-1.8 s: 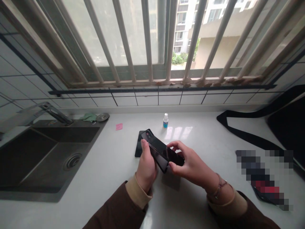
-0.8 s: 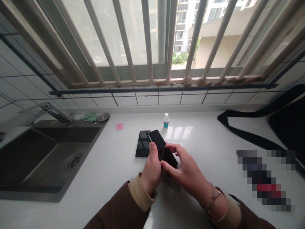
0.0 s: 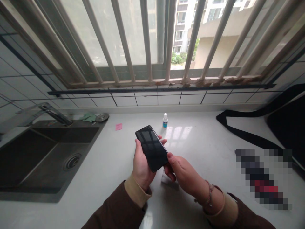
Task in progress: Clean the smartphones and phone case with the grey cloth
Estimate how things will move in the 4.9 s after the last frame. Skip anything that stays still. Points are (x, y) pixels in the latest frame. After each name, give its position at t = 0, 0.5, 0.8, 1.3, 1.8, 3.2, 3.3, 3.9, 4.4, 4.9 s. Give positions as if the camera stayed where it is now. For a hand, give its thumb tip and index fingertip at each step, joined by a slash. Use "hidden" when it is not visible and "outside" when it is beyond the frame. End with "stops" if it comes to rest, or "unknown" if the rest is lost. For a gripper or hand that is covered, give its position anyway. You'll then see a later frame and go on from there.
black smartphone in dark case: (152, 148) (153, 148) (156, 149) (162, 153) (168, 159) (167, 144) stops
grey cleaning cloth: (169, 182) (169, 182) (169, 182) (169, 182) (169, 182) (169, 182) (169, 182) (169, 182) (179, 176) (174, 157)
left hand: (138, 138)/(155, 134) (137, 140)/(157, 136) (139, 140)/(161, 138) (153, 138)/(169, 143) (162, 143)/(168, 145) (163, 151)/(161, 144) (165, 154)/(163, 148) (171, 159)/(168, 159) (176, 187)/(175, 188) (169, 148)/(169, 151)
right hand: (169, 152)/(166, 174) (161, 161)/(163, 181) (155, 176)/(160, 180) (184, 141)/(173, 143) (178, 140)/(175, 153) (172, 149)/(171, 142) (172, 150)/(171, 143) (174, 161)/(180, 164) (176, 152)/(180, 158) (175, 145)/(170, 153)

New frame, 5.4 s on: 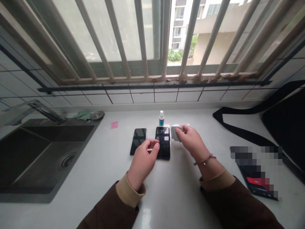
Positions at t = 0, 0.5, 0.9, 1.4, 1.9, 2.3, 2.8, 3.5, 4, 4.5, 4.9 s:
black smartphone in dark case: (163, 142) (163, 142) (159, 143) (162, 149) (170, 142) stops
smartphone with light-colored rim: (138, 141) (138, 141) (137, 138) (137, 140) (151, 140) (165, 144) (156, 157) (147, 143) (148, 136) (148, 137) (146, 144)
grey cleaning cloth: (176, 133) (174, 125) stops
left hand: (159, 144)/(159, 144) (153, 147)/(152, 143) (148, 147)/(141, 141) (145, 147)/(138, 141) (158, 147)/(151, 139) (162, 146)/(159, 140) (148, 136)/(157, 141) (133, 133)/(141, 139) (132, 134)/(143, 135) (130, 135)/(142, 136) (127, 136)/(140, 139)
right hand: (176, 129)/(176, 133) (177, 120)/(179, 120) (156, 137)/(163, 129) (160, 143)/(165, 135) (158, 139)/(159, 143) (171, 137)/(166, 138) (161, 146)/(154, 147) (169, 138)/(168, 158) (159, 144)/(159, 159) (158, 147)/(165, 165) (161, 143)/(158, 147)

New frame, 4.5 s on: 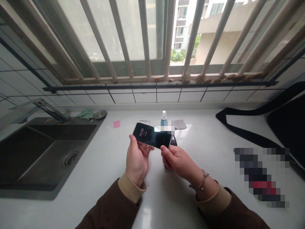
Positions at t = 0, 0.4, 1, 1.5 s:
smartphone with light-colored rim: (152, 136) (150, 144) (152, 144) (149, 144)
left hand: (132, 134)/(145, 135) (130, 136)/(142, 138) (162, 142)/(148, 131) (156, 144)/(143, 129)
right hand: (161, 146)/(167, 165) (163, 143)/(161, 147) (159, 151)/(161, 154) (166, 145)/(166, 140)

